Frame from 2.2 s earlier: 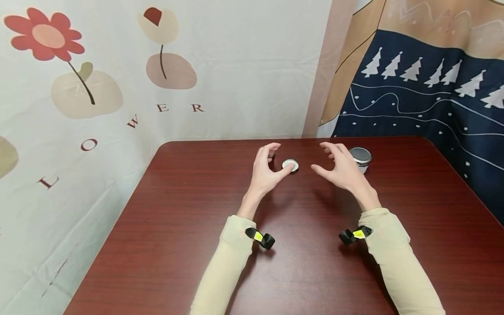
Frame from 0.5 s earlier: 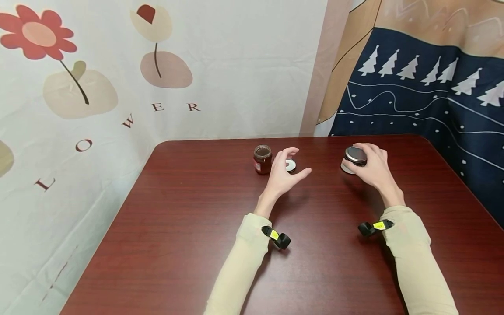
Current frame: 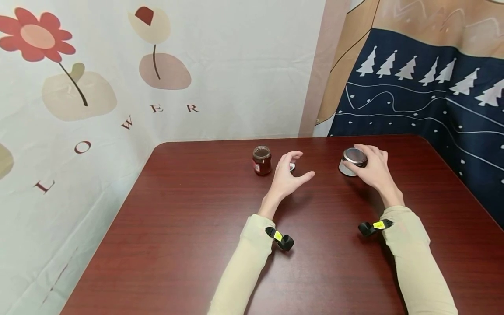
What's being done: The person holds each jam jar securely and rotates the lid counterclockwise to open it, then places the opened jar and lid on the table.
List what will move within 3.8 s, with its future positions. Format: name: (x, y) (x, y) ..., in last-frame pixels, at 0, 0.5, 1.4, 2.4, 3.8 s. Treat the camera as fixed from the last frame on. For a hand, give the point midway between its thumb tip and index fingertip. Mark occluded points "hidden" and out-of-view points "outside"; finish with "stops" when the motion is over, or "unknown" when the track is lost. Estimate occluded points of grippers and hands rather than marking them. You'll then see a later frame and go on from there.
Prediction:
wide glass jar of dark jam: (350, 165) (349, 169) (345, 173) (339, 176) (340, 172)
silver metal jar lid: (354, 156) (353, 160) (348, 164) (343, 168) (343, 163)
left hand: (302, 163) (307, 167) (323, 175) (334, 174) (337, 169)
right hand: (344, 155) (344, 156) (340, 164) (335, 169) (334, 165)

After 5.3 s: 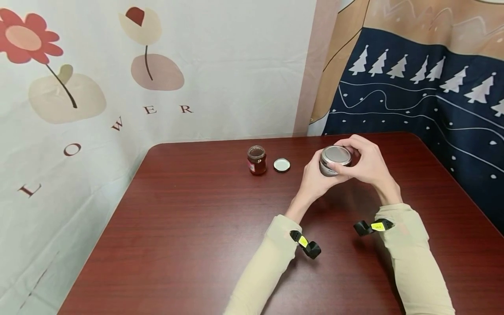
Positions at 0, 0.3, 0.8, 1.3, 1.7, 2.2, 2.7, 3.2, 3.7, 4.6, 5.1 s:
wide glass jar of dark jam: (334, 164) (329, 165) (323, 167) (315, 168) (306, 170) (296, 171) (283, 173) (280, 177) (282, 177) (284, 180) (285, 183)
silver metal jar lid: (337, 156) (332, 157) (326, 159) (317, 160) (308, 162) (298, 163) (285, 165) (282, 169) (284, 170) (287, 171) (287, 173)
left hand: (333, 161) (329, 163) (323, 165) (315, 166) (306, 167) (296, 168) (283, 170) (278, 174) (281, 175) (286, 181) (288, 186)
right hand: (327, 157) (324, 157) (316, 160) (308, 163) (299, 165) (287, 165) (275, 167) (270, 171) (271, 170) (273, 173) (273, 177)

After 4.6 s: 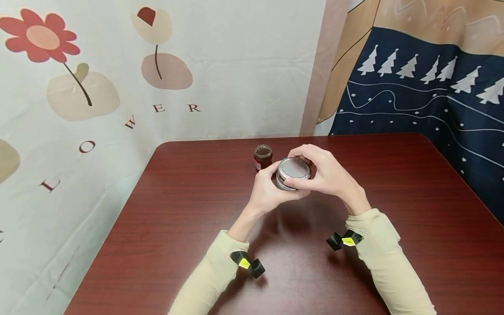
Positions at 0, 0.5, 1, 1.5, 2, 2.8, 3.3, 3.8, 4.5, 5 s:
left hand: (294, 179) (295, 185) (293, 186) (289, 175) (286, 171) (291, 177) (295, 186) (292, 182) (286, 172) (289, 176)

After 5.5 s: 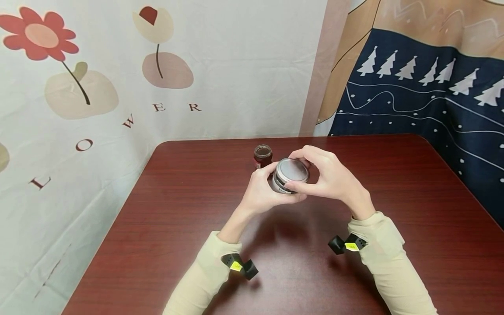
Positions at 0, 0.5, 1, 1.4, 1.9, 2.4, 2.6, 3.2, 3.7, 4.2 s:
wide glass jar of dark jam: (288, 179) (285, 181) (280, 181) (273, 180) (265, 178) (259, 178) stops
silver metal jar lid: (292, 171) (293, 170) (296, 166) (296, 163) (298, 161) (300, 163) (300, 163) (298, 166) (296, 170) (295, 175)
left hand: (291, 183) (290, 184) (285, 184) (277, 180) (268, 178) (263, 176) (262, 176) stops
right hand: (282, 174) (282, 172) (286, 166) (287, 164) (291, 164) (293, 166) (293, 166) (290, 169) (288, 172) (286, 178)

